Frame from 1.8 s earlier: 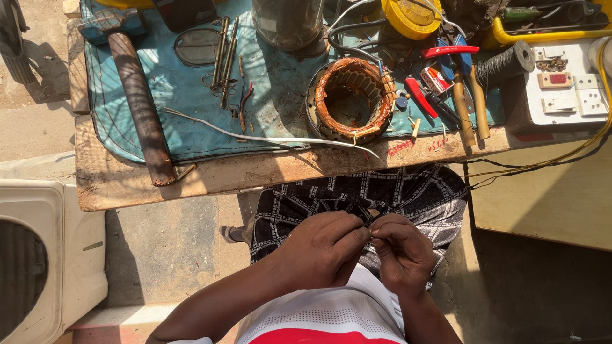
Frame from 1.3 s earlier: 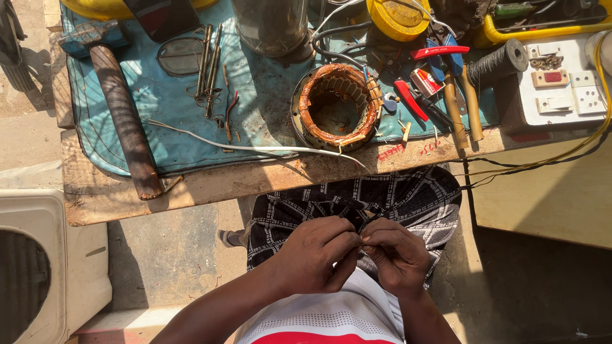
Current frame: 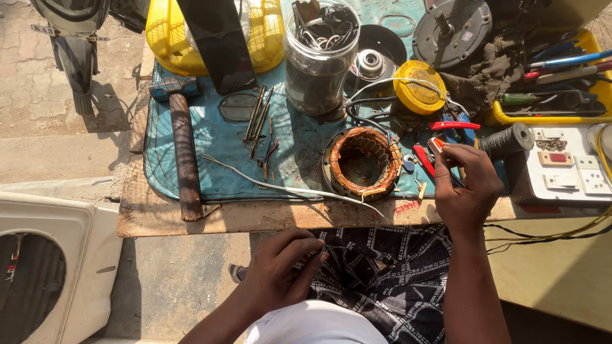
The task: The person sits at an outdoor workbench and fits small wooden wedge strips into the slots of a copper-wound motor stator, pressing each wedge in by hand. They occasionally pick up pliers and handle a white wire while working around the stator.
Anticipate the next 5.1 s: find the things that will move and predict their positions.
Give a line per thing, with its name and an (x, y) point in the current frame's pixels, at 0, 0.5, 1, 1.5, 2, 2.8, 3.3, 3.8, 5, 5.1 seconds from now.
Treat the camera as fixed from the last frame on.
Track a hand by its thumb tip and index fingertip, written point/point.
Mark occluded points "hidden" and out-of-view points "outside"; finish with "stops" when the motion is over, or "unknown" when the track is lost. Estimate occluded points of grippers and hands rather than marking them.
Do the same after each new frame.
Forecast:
long white insulation sleeve: (406, 79) (406, 79) (378, 81) (455, 255) (411, 285) (400, 257) (387, 246) (394, 218) (385, 217) (392, 228)
left hand: (323, 256)/(321, 246) (304, 240)/(299, 233) (255, 240)/(244, 235) (329, 278)/(326, 251) (383, 275)/(386, 265) (374, 252)/(378, 240) (363, 248)/(374, 236) (365, 225)/(361, 208) (380, 234)/(387, 209) (387, 253)/(398, 225)
right hand: (437, 156)/(444, 148) (422, 88)/(426, 77) (398, 78)/(398, 73) (470, 249)/(488, 243) (400, 265)/(404, 257) (401, 240)/(404, 234) (387, 243)/(392, 238) (411, 224)/(415, 219) (414, 222)/(415, 215) (414, 237)/(418, 228)

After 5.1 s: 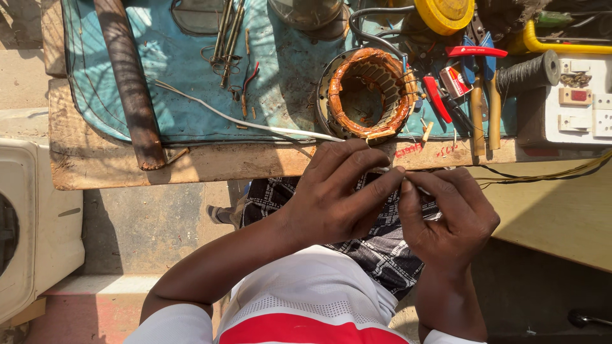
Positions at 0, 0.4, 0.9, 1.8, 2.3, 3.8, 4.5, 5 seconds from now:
red-handled wire cutters: (447, 74) (447, 74) (447, 74) (569, 258) (409, 269) (386, 251) stops
long white insulation sleeve: (409, 182) (408, 202) (373, 220) (377, 205) (413, 228) (402, 240) (412, 234) (409, 232)
left hand: (380, 197)/(397, 169) (376, 232)/(384, 223) (346, 220)/(350, 210) (354, 210)/(346, 206) (397, 236)/(388, 228) (388, 243)/(365, 240) (386, 225)/(378, 230) (384, 226)/(372, 230)
right hand: (409, 180)/(415, 171) (391, 227)/(394, 218) (423, 109)/(459, 59) (542, 290)/(528, 217) (387, 253)/(393, 218) (365, 264)/(362, 230) (364, 273)/(358, 218) (363, 270)/(360, 217)

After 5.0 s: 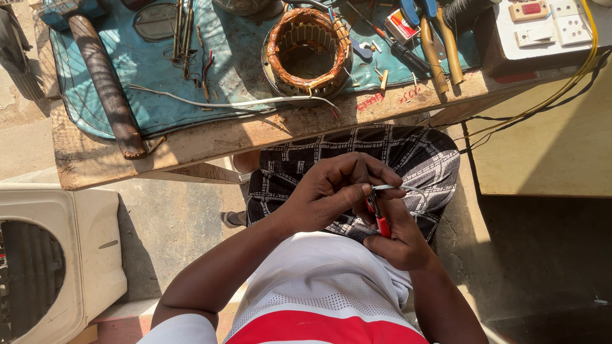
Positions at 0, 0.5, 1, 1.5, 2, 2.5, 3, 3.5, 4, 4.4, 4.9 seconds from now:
red-handled wire cutters: (378, 213) (377, 207) (444, 197) (437, 86) (411, 32) (413, 23) stops
long white insulation sleeve: (396, 187) (396, 180) outside outside stops
white lead wire with stripped ends: (234, 105) (234, 105) (234, 105) (234, 105) (234, 105) (234, 105) (234, 105) (226, 100) (228, 104) (224, 102) (223, 100)
short white sleeve piece: hidden hidden hidden hidden (323, 139) (364, 175) (367, 179) (380, 127) (386, 142) (392, 126) (392, 127)
left hand: (367, 184)/(358, 191) (364, 182)/(360, 190) outside (339, 1)/outside (319, 146)/(321, 136) (358, 185)/(356, 178) (364, 186)/(360, 181) (346, 136)/(361, 103) (357, 140)/(364, 112) (352, 144)/(360, 121) (355, 142)/(361, 120)
right hand: (372, 246)/(359, 193) (370, 239)/(366, 223) (419, 221)/(419, 181) (419, 104)/(440, 73) (419, 46)/(440, 28) (371, 182)/(369, 163) (378, 176)/(377, 172) (371, 126)/(369, 121) (374, 133)/(380, 126) (377, 126)/(382, 120) (376, 130)/(384, 127)

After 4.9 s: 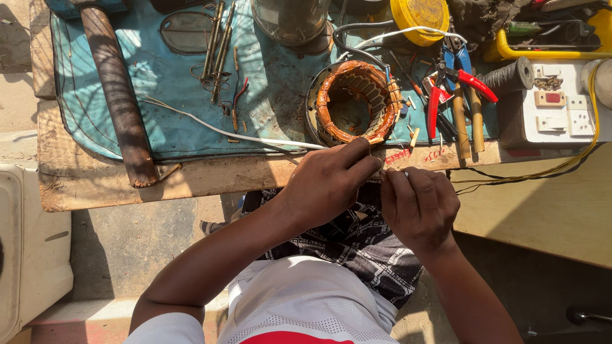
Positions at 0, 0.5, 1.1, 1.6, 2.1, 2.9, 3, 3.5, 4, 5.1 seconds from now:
short white sleeve piece: (404, 174) (402, 173) (400, 168) (391, 167) (415, 166) (393, 178) (392, 178) (393, 176) (389, 172) (382, 162)
left hand: (365, 182)/(377, 163) (364, 179)/(375, 162) (362, 179)/(376, 160) (357, 179)/(374, 156) (356, 174)/(370, 157) (356, 179)/(375, 156) (356, 179)/(374, 158) (359, 177)/(374, 156) (360, 175)/(374, 156) (356, 177)/(379, 143)
right hand: (388, 174)/(396, 173) (387, 174)/(394, 172) (380, 168)/(389, 167) (384, 166)/(390, 166) (409, 174)/(403, 164) (399, 180)/(404, 174) (397, 180)/(403, 173) (398, 179)/(403, 173) (392, 175)/(396, 170) (385, 164)/(388, 157)

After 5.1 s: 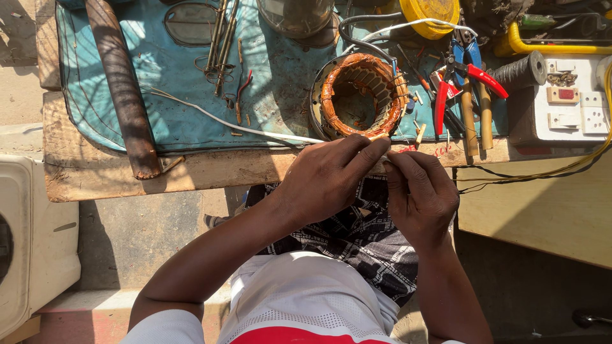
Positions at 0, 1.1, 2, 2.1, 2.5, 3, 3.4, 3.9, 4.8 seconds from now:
white lead wire with stripped ends: (266, 134) (267, 134) (266, 134) (265, 134) (264, 134) (246, 132) (245, 130) (266, 133) (268, 135)
left hand: (360, 173)/(384, 139) (365, 166)/(378, 144) (363, 177)/(379, 155) (363, 178)/(375, 156) (361, 180)/(373, 158) (351, 179)/(368, 155) (353, 179)/(363, 156) (363, 162)/(373, 141) (354, 166)/(361, 142)
right hand: (390, 161)/(393, 153) (387, 158)/(392, 154) (389, 165)/(397, 158) (391, 166)/(397, 159) (389, 166)/(393, 159) (377, 165)/(375, 158) (372, 163)/(370, 157) (385, 158)/(389, 151) (373, 160)/(379, 151)

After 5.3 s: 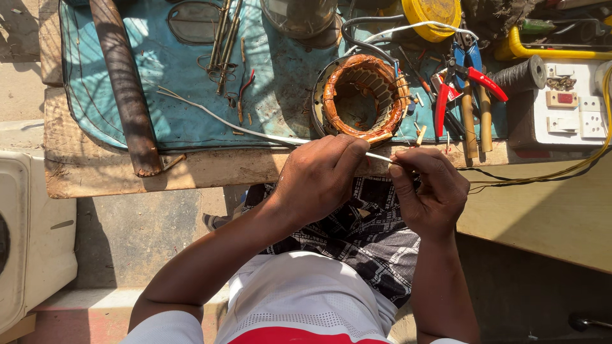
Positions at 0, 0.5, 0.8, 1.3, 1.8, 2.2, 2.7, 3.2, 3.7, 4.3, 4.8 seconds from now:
white lead wire with stripped ends: (268, 137) (266, 138) (267, 140) (267, 143) (265, 144) (266, 147) (266, 147) (268, 147) stops
short white sleeve piece: (380, 158) (392, 156) (393, 147) (389, 140) (381, 136) (379, 136) (381, 138) (387, 137) (390, 138) stops
left hand: (353, 167)/(363, 144) (369, 171)/(384, 145) (373, 168)/(377, 143) (375, 162)/(373, 149) (367, 160)/(368, 145) (368, 161)/(368, 145) (370, 162)/(371, 149) (375, 162)/(377, 147) (378, 167)/(380, 148) stops
right hand: (394, 164)/(401, 154) (399, 150)/(402, 147) (399, 148)/(412, 138) (397, 143)/(403, 142) (394, 135)/(398, 132) (387, 132)/(391, 127) (398, 137)/(392, 125) (394, 136)/(396, 140) (402, 155)/(418, 134) (398, 139)/(403, 134) (404, 149)/(418, 128)

